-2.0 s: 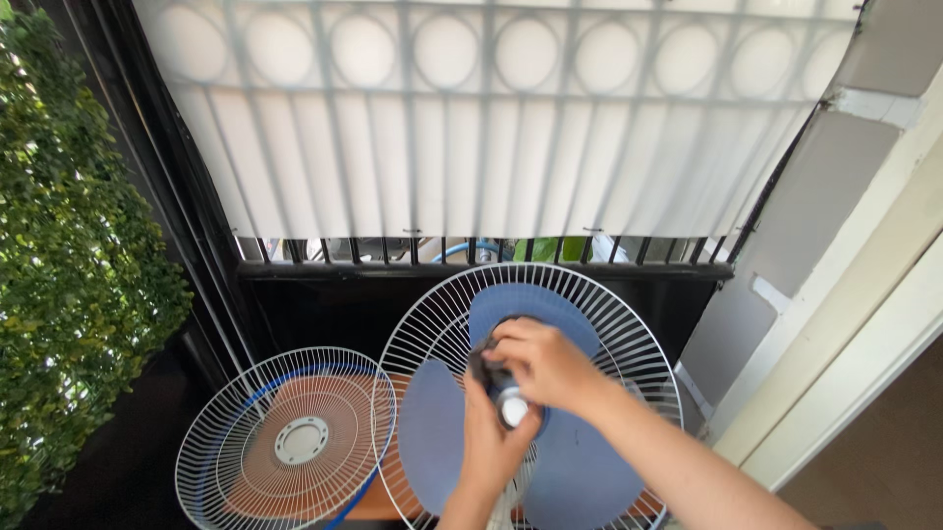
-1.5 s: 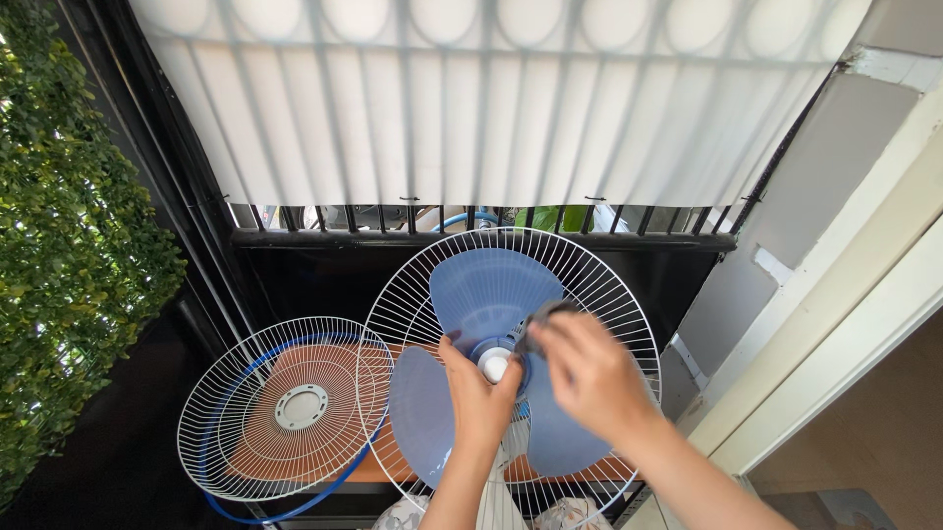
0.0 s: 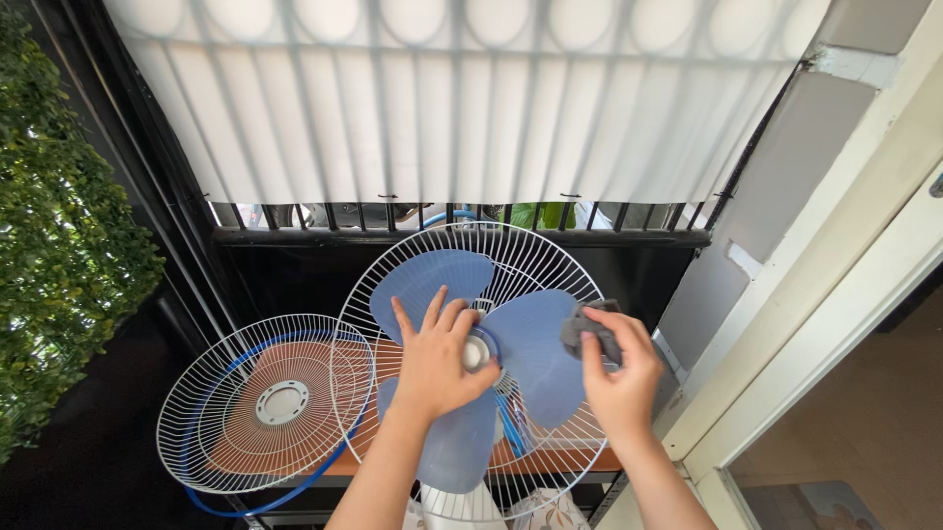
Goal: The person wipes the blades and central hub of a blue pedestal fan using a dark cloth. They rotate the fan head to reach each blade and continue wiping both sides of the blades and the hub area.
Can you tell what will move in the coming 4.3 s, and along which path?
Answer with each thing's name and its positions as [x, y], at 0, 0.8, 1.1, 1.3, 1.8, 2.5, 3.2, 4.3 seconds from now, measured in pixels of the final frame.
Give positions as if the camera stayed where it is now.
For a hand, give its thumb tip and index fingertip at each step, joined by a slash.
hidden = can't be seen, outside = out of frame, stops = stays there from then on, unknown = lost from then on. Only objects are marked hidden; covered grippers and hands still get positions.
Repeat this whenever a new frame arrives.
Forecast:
dark grey cloth: [589, 333] [507, 303] [548, 279] [483, 295] [514, 281] [544, 267] [551, 292] [490, 290]
left hand: [490, 366]/[476, 321] [500, 371]/[474, 325] [490, 360]/[458, 319] [499, 367]/[472, 331] [490, 361]/[456, 328] [509, 358]/[439, 278] [450, 324]/[455, 304] [454, 325]/[461, 308]
right hand: [590, 336]/[591, 315] [520, 316]/[512, 300] [555, 287]/[548, 266] [473, 336]/[455, 308] [519, 287]/[520, 276] [542, 273]/[550, 259] [555, 292]/[565, 277] [502, 309]/[481, 293]

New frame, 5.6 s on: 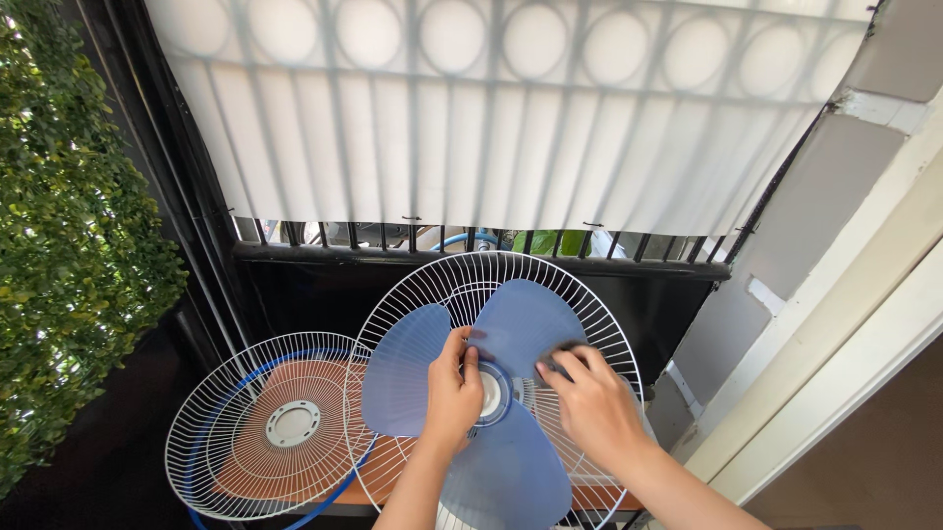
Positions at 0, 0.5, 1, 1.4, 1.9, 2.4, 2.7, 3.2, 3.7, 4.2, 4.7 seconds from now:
dark grey cloth: [560, 359] [544, 289] [575, 378] [498, 348] [544, 402] [529, 329] [522, 304] [538, 292] [526, 293] [588, 381] [506, 353]
blue three-blade fan rotor: [486, 395] [510, 404] [490, 395] [500, 395] [493, 394] [503, 391] stops
left hand: [472, 348]/[481, 334] [493, 359]/[498, 342] [471, 350]/[477, 333] [480, 362]/[487, 331] [473, 354]/[484, 334] [538, 396]/[488, 331] [536, 400]/[494, 335] [535, 405]/[498, 341] [538, 403]/[496, 337] [533, 395]/[487, 332] [527, 405]/[492, 334]
right hand: [566, 395]/[542, 367] [542, 314]/[525, 298] [573, 375]/[582, 356] [501, 353]/[495, 335] [550, 409]/[548, 396] [527, 338]/[531, 313] [533, 321]/[526, 300] [540, 309]/[540, 292] [529, 315]/[528, 302] [586, 389]/[591, 375] [527, 361]/[519, 349]

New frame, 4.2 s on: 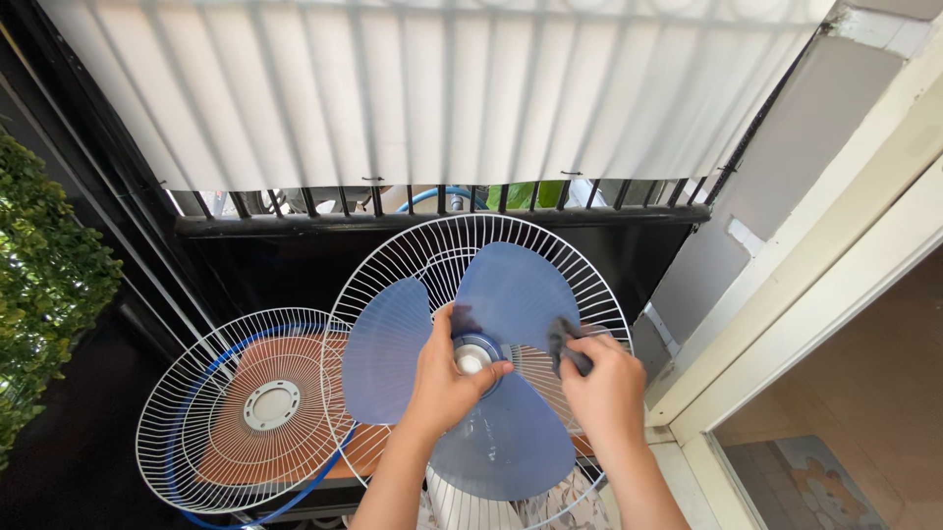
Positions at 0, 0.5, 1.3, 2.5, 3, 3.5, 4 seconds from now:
dark grey cloth: [567, 346] [478, 323] [487, 271] [533, 279] [554, 308] [465, 263] [535, 325]
left hand: [511, 367]/[457, 302] [505, 377]/[462, 303] [519, 386]/[462, 305] [510, 379]/[457, 304] [501, 380]/[450, 308] [510, 384]/[450, 309] [501, 377]/[443, 305]
right hand: [566, 354]/[570, 339] [502, 330]/[493, 318] [499, 297]/[490, 278] [541, 304]/[533, 287] [556, 332]/[550, 317] [476, 291]/[462, 263] [543, 345]/[530, 325]

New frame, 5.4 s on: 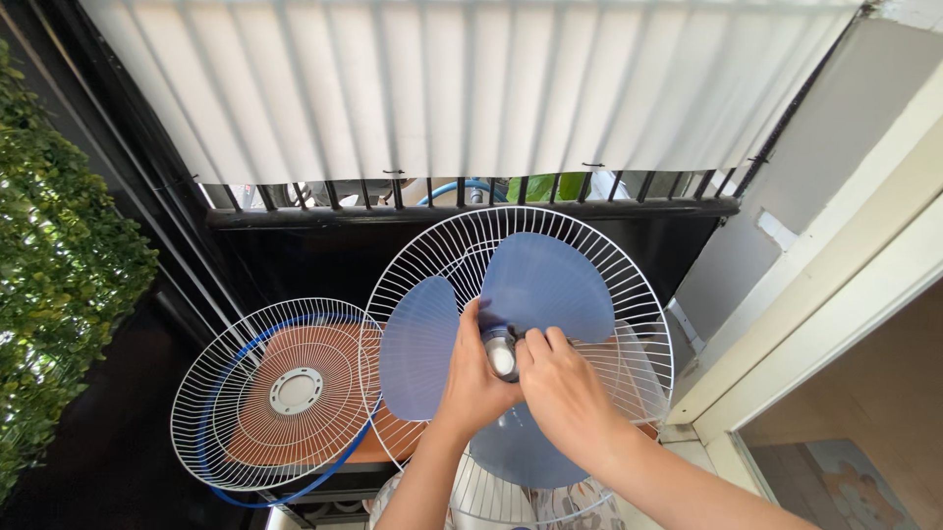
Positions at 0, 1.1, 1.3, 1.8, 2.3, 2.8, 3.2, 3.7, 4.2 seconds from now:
dark grey cloth: [508, 350] [531, 256] [508, 281] [517, 237] [545, 285] [575, 238] [554, 242] [581, 241] [597, 251]
left hand: [538, 379]/[479, 295] [528, 379]/[466, 298] [527, 384]/[471, 298] [532, 379]/[474, 293] [530, 373]/[464, 296] [520, 379]/[471, 291] [511, 388]/[490, 288] [519, 386]/[497, 292] [516, 390]/[500, 300]
right hand: [540, 378]/[528, 357] [536, 288]/[530, 253] [529, 315]/[506, 285] [532, 266]/[517, 245] [554, 307]/[545, 289] [599, 234]/[577, 218] [555, 260]/[551, 222] [579, 235]/[576, 224] [604, 210]/[607, 211]

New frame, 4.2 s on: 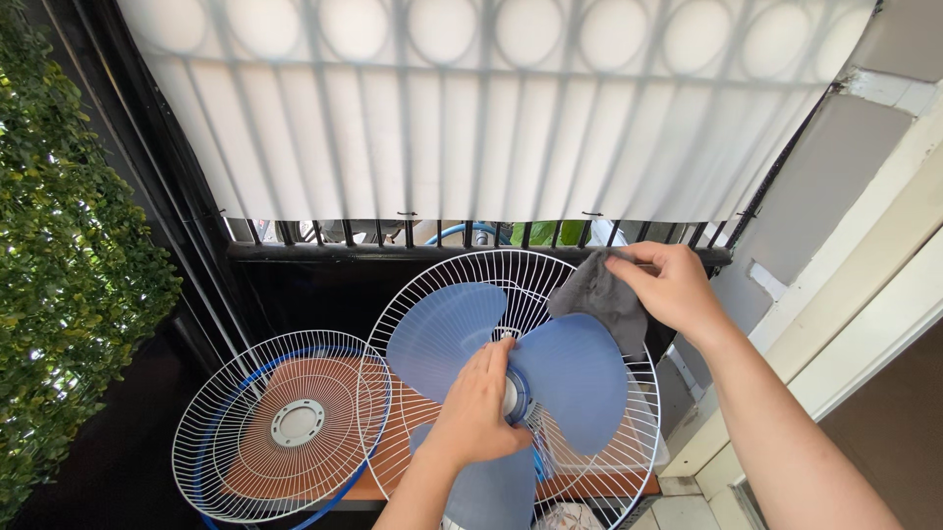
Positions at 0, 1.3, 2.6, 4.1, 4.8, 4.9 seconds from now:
dark grey cloth: [603, 299] [602, 368] [602, 371] [574, 343] [570, 351] [574, 355]
left hand: [523, 430]/[510, 340] [525, 364]/[524, 361] [525, 319]/[523, 329] [529, 350]/[546, 292] [527, 399]/[505, 332] [528, 400]/[505, 331]
right hand: [609, 261]/[612, 262] [595, 360]/[584, 353] [598, 358]/[596, 359] [561, 344]/[545, 334] [539, 309]/[530, 348] [542, 336]/[535, 354]

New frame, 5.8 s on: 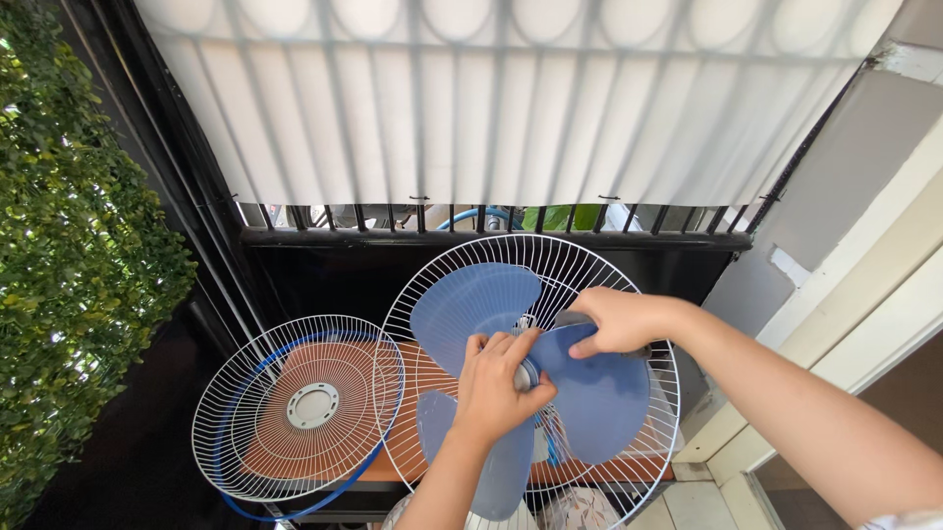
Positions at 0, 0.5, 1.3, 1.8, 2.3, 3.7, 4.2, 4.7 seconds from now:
dark grey cloth: [592, 331] [607, 354] [591, 361] [633, 357] [619, 420] [596, 339] [651, 323] [536, 329]
left hand: [544, 378]/[535, 331] [542, 360]/[542, 328] [538, 364]/[548, 319] [522, 355]/[529, 318] [512, 347]/[505, 319] [559, 375]/[476, 305] [558, 376]/[472, 308] [543, 381]/[469, 305]
right hand: [573, 358]/[569, 341] [580, 385]/[562, 376] [583, 375]/[595, 367] [615, 345]/[616, 352] [624, 388]/[616, 381] [578, 329]/[590, 320] [641, 307]/[655, 306] [548, 339]/[536, 304]

